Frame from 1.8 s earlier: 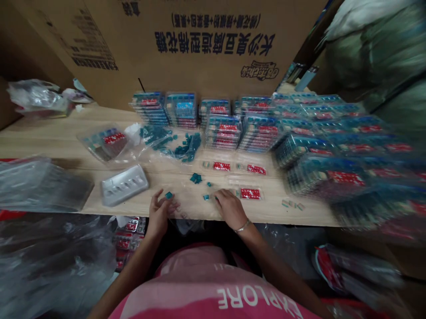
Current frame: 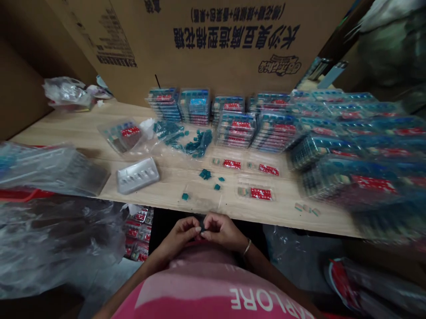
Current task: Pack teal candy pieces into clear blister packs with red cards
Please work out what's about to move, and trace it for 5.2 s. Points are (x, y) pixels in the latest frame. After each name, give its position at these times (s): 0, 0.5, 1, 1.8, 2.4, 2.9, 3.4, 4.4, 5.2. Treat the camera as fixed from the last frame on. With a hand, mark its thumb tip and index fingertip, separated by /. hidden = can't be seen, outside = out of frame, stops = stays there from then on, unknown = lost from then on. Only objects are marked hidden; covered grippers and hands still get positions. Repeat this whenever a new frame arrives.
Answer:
teal candy piece: (202, 227) (201, 219) (189, 197) (183, 198) hidden hidden hidden (194, 196) hidden
teal candy piece: (217, 187) (217, 187) (217, 187) (217, 187) (205, 193) (196, 198) (195, 197) (195, 197) hidden
left hand: (202, 229)/(199, 233) (197, 223)/(201, 220) (184, 202)/(187, 199) (183, 202)/(185, 195) (188, 202)/(192, 199) (189, 200)/(193, 197) (192, 201)/(191, 197) (222, 221)/(215, 223) (194, 199)/(196, 198)
right hand: (201, 236)/(207, 232) (202, 219)/(200, 216) (191, 196)/(189, 198) (191, 199)/(186, 197) (217, 187)/(211, 186) (197, 201)/(193, 201) (209, 182)/(203, 181) (216, 224)/(218, 222) (204, 202)/(201, 201)

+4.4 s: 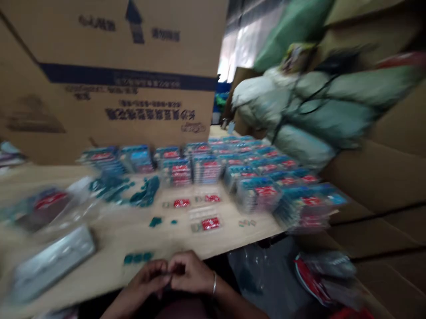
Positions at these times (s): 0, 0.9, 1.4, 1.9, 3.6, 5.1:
teal candy piece: hidden hidden hidden (170, 247) (159, 250) (169, 252)
left hand: (171, 275)/(168, 282) (145, 261)/(148, 258) (144, 265)/(147, 260) unknown
right hand: (168, 283)/(171, 280) (159, 259)/(155, 260) (162, 225)/(157, 228) (169, 251)/(169, 244) (162, 256)/(162, 252) (143, 234)/(138, 237)

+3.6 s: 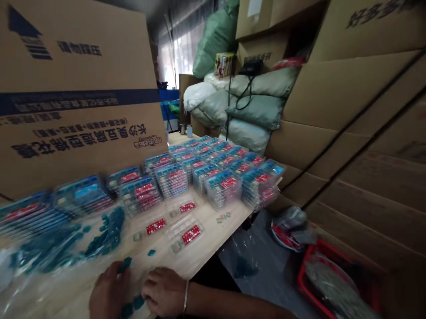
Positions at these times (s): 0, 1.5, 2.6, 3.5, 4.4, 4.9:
teal candy piece: (138, 302) (157, 293) stops
teal candy piece: hidden (150, 260) (150, 260) (123, 300) outside hidden
right hand: (144, 307)/(143, 303) (113, 294)/(107, 302) (145, 251)/(140, 257) (123, 306)/(126, 296) outside/(133, 317) (140, 278)/(139, 280)

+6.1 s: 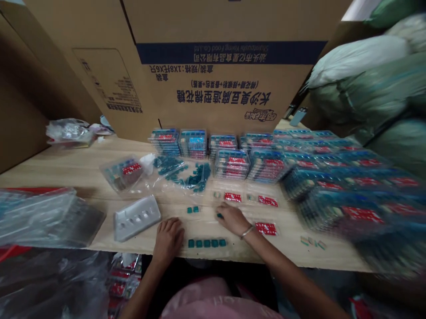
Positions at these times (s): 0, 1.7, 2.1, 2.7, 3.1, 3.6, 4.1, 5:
teal candy piece: hidden hidden hidden hidden hidden (226, 215) (237, 217) (207, 237)
right hand: (219, 214)/(217, 216) (352, 293)/(346, 293) (314, 302)/(317, 311) (192, 187)/(189, 189) (183, 176)/(185, 177) (225, 218)/(220, 215) (246, 221)/(241, 220) (178, 216)/(177, 218)

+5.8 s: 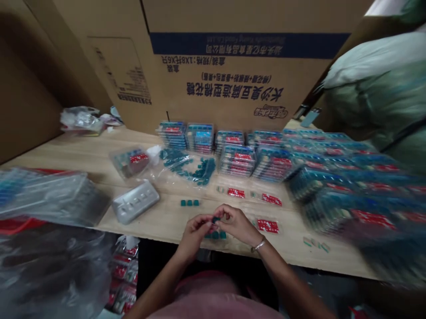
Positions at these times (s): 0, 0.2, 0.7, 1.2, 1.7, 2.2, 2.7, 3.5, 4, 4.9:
teal candy piece: (215, 219) (206, 213) (207, 213) (208, 214) (202, 217) (190, 225) (192, 215) (194, 202) stops
teal candy piece: (207, 228) (207, 228) (207, 228) (207, 228) (207, 228) (207, 228) (207, 228) (209, 222) (175, 219) (176, 230)
left hand: (213, 223)/(213, 217) (210, 215)/(206, 208) (216, 219)/(210, 203) (215, 220)/(211, 200) (204, 217)/(199, 215) (190, 223)/(186, 223) (169, 217)/(171, 214) (194, 239)/(195, 232) (173, 220)/(168, 219) (177, 229)/(171, 224)
right hand: (217, 223)/(214, 218) (212, 217)/(203, 210) (215, 211)/(210, 214) (210, 211)/(210, 217) (211, 214)/(210, 217) (203, 214)/(201, 213) (177, 210)/(176, 209) (210, 226)/(204, 225) (175, 224)/(170, 222) (174, 234)/(180, 228)

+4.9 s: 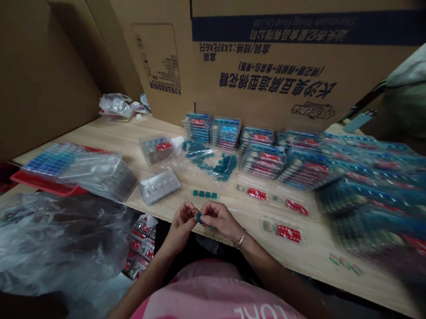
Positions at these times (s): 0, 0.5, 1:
teal candy piece: (198, 217) (197, 216) (220, 213)
left hand: (200, 217)/(194, 211) (197, 214)/(190, 211) (219, 207)/(212, 203)
right hand: (198, 221)/(203, 217) (196, 220)/(199, 216) (226, 222)/(228, 215)

